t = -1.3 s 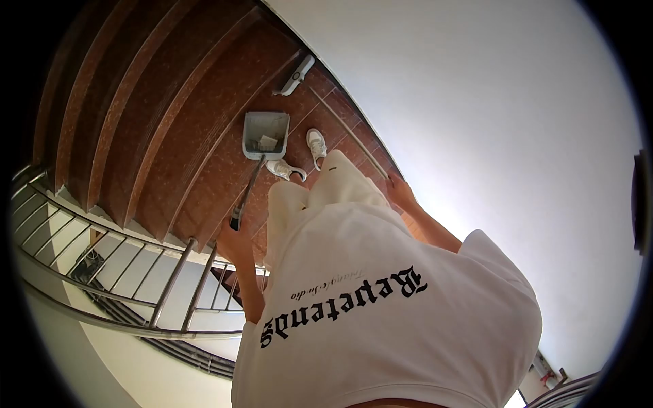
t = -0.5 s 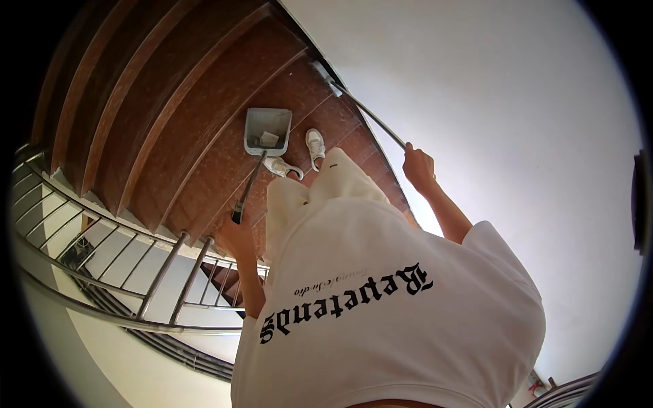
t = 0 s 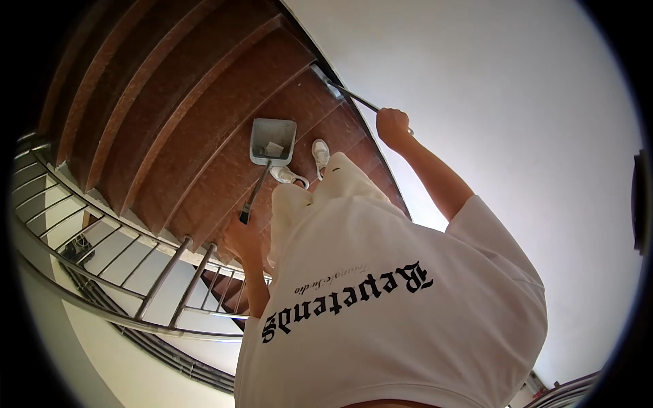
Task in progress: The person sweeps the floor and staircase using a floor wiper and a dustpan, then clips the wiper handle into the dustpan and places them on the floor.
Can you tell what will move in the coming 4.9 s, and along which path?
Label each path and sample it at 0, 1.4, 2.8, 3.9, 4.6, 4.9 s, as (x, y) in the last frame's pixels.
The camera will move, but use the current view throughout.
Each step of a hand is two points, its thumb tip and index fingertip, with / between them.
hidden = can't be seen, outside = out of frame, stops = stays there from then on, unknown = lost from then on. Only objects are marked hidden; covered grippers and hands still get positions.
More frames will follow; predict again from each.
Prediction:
gray long-handled dustpan: (272, 143) (224, 173) (205, 200) (150, 274) (33, 186) hidden
gray long-handled floor wiper: (328, 83) (285, 109) (236, 158) (118, 282) hidden hidden
left hand: (252, 212)/(241, 216) (228, 232)/(220, 234) (211, 248)/(205, 251) (159, 297)/(151, 297) (36, 226)/(29, 221) unknown
right hand: (383, 124)/(385, 123) (323, 169)/(328, 167) (357, 178)/(360, 179) (90, 255)/(87, 245) unknown

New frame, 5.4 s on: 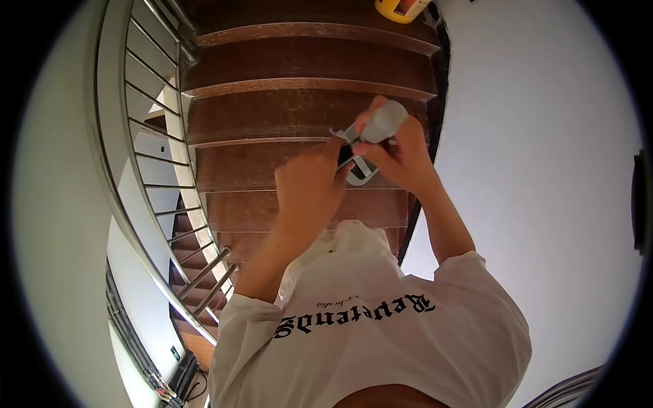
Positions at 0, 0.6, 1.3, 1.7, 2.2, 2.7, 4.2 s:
gray long-handled dustpan: (360, 169) outside hidden hidden hidden hidden hidden
gray long-handled floor wiper: (353, 146) outside hidden hidden hidden hidden hidden
left hand: (345, 165)/(338, 151) outside unknown
right hand: (348, 153)/(367, 131) outside unknown

